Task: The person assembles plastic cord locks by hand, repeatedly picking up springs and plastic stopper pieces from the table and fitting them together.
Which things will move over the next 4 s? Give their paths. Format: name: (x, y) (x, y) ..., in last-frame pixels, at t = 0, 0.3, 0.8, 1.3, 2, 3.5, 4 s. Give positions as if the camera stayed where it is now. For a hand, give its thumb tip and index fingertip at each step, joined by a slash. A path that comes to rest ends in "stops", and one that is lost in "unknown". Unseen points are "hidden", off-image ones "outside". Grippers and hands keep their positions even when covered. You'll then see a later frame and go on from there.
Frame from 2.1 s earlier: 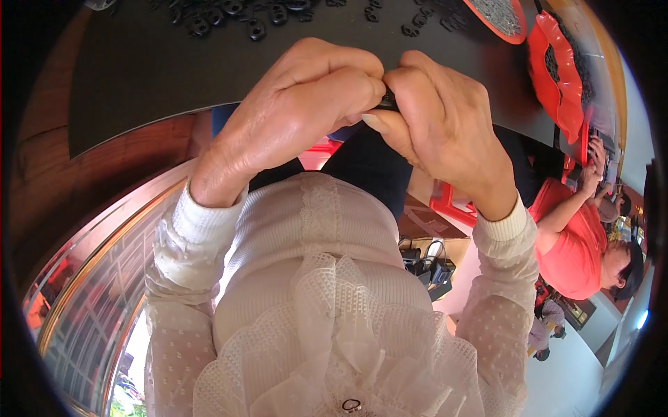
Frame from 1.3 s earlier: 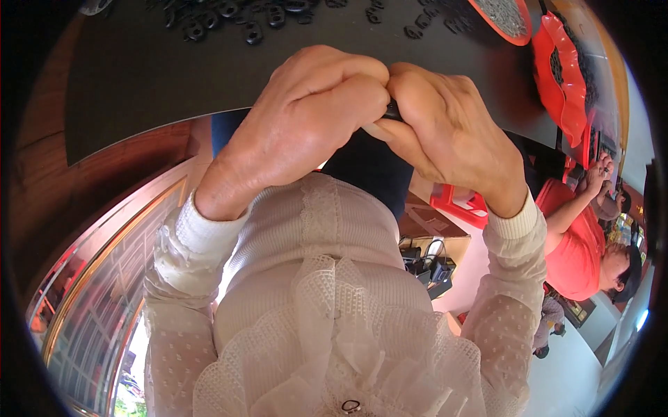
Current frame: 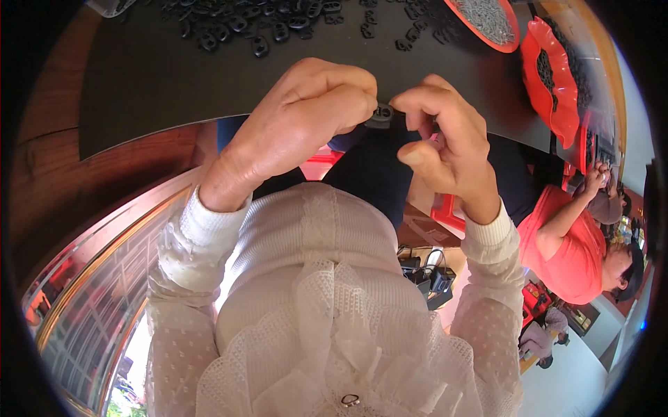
black plastic cord lock: (380, 115) (375, 107) (557, 106) (561, 90) hidden hidden hidden
left hand: (361, 105)/(332, 115) (360, 104)/(334, 120) (364, 104)/(329, 124) (362, 101)/(332, 125) (368, 106)/(330, 123) (364, 112)/(333, 122) (367, 67)/(362, 96)
right hand: (384, 137)/(400, 111) (389, 106)/(392, 115) (566, 107)/(552, 106) (571, 89)/(564, 103) (462, 64)/(467, 43) (361, 28)/(359, 19) (401, 80)/(406, 74)

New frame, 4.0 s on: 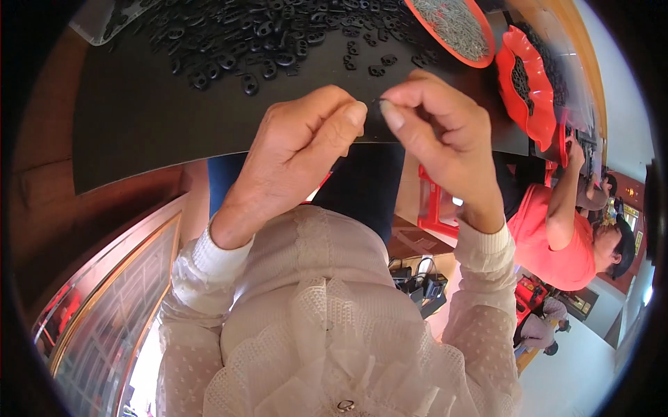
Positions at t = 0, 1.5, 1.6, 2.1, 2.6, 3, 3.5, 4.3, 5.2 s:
black two-hole cord lock plunger: (379, 101) (347, 120) (347, 120) (353, 134) (353, 137) (354, 138) (353, 138) (355, 136) (355, 130)
left hand: (356, 106)/(351, 132) (344, 132)/(331, 145) (343, 131)/(330, 143) (343, 139)/(335, 146) (340, 144)/(335, 149) (342, 143)/(333, 149) (340, 142)/(332, 148) (342, 142)/(330, 150) (343, 136)/(334, 146)
right hand: (386, 115)/(390, 109) (359, 125)/(380, 129) (359, 126)/(379, 129) (471, 31)/(471, 29) (453, 13)/(451, 12) (461, 24)/(462, 25) (443, 14)/(443, 16) (451, 14)/(452, 15) (435, 32)/(432, 25)

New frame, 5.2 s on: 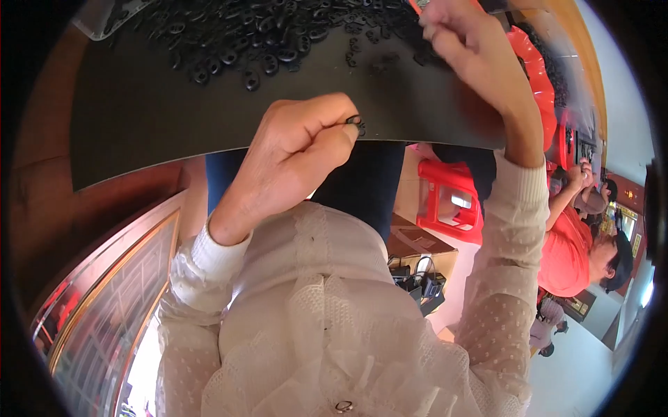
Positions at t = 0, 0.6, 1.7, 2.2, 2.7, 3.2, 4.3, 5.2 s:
black two-hole cord lock plunger: (356, 126) (353, 119) (354, 109) stops
left hand: (344, 132)/(334, 143) (342, 121)/(334, 141) (341, 115)/(337, 134) (338, 114)/(333, 137) (336, 109)/(339, 136) (336, 111)/(342, 133) (342, 115)/(346, 131) (344, 107)/(351, 121)
right hand: (437, 30)/(434, 22) (404, 108)/(386, 100) (413, 106)/(387, 98) (401, 109)/(377, 99) (392, 115)/(368, 100) (381, 108)/(367, 97) (376, 107)/(377, 105) (380, 107)/(379, 107)

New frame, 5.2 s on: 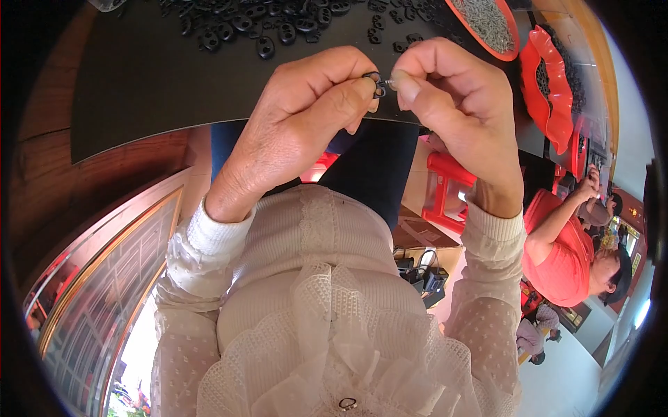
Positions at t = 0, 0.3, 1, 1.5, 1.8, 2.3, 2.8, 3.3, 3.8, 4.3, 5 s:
small metal spring: (388, 83) (387, 84) (387, 82) (391, 78) (387, 80) (399, 77) (399, 76) (400, 76) (394, 70) (392, 71) (393, 78)
left hand: (367, 82)/(372, 98) (367, 87)/(370, 102) (368, 88)/(369, 105) (369, 90)/(369, 106) (369, 86)/(372, 103) (368, 85)/(372, 101) (368, 80)/(376, 94) (368, 83)/(373, 97) (381, 80)/(374, 97) (380, 81)/(373, 100) (375, 86)/(370, 104)
right hand: (405, 86)/(404, 87) (402, 88)/(398, 88) (394, 87)/(393, 85) (399, 79)/(394, 75) (395, 83)/(389, 79) (404, 81)/(406, 74) (386, 93)/(387, 82) (400, 86)/(408, 81) (408, 70)/(397, 62) (401, 73)/(397, 69) (392, 82)/(394, 79)

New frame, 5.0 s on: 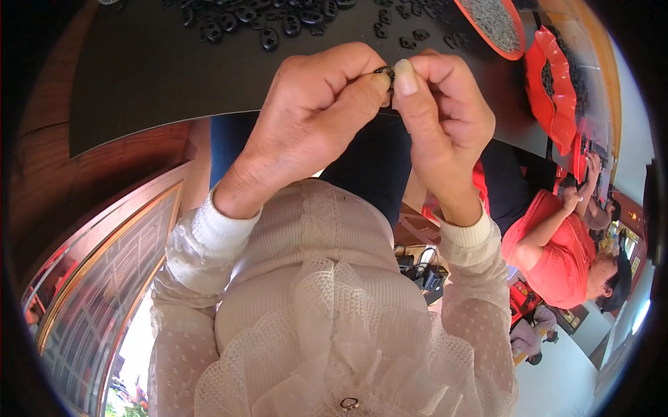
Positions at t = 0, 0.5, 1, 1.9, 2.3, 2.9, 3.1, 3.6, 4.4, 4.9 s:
black two-hole cord lock plunger: (386, 77) (386, 82) (386, 84) (382, 90) (383, 90) (383, 91) (384, 92) (389, 93) (378, 90) (377, 94)
small metal spring: (400, 70) (401, 75) (396, 79) hidden hidden hidden hidden (402, 94) (395, 94) (391, 94)
left hand: (381, 78)/(375, 96) (381, 83)/(378, 103) (380, 87)/(379, 103) (376, 96)/(369, 112) (379, 95)/(370, 110) (373, 93)/(371, 110) (378, 94)/(368, 109) (377, 97)/(377, 115) (370, 91)/(360, 107) (370, 95)/(365, 107)
right hand: (398, 75)/(400, 71) (419, 79)/(399, 70) (401, 81)/(402, 75) (390, 88)/(402, 90) (390, 88)/(402, 87) (394, 92)/(404, 89) (397, 92)/(405, 90) (407, 91)/(411, 93) (384, 84)/(397, 89) (451, 81)/(447, 82)

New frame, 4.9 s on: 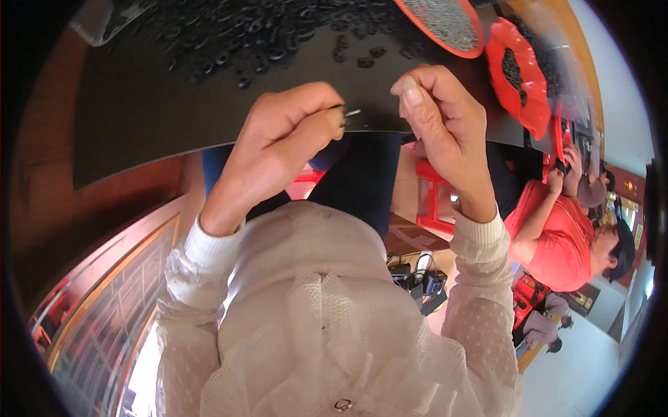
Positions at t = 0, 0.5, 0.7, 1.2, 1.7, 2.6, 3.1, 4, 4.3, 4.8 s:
black two-hole cord lock plunger: (340, 115) (344, 120) (343, 123) (350, 126) (350, 126) (354, 125) (352, 125) (349, 126) (349, 121) (342, 121)
small metal spring: (353, 113) (356, 118) (353, 120) (360, 125) (361, 125) (364, 125) (361, 124) (359, 123) (360, 120) (354, 120)
black oval cord lock housing: hidden hidden (353, 7) (356, 21) (335, 23) (325, 33) (318, 35) (327, 33) (314, 33) hidden
left hand: (334, 117)/(332, 128) (337, 123)/(336, 131) (337, 125)/(330, 133) (334, 127)/(331, 132) (337, 127)/(334, 133) (340, 129)/(334, 133) (337, 128)/(334, 132) (337, 129)/(333, 132) (334, 125)/(333, 132) (331, 125)/(330, 133)
right hand: (405, 92)/(404, 93) (415, 18)/(427, 15) (355, 13)/(359, 0) (362, 31)/(354, 14) (340, 30)/(338, 18) (338, 30)/(340, 24) (336, 38)/(335, 29) (343, 41)/(336, 24) (333, 41)/(330, 32) (371, 36)/(371, 26)

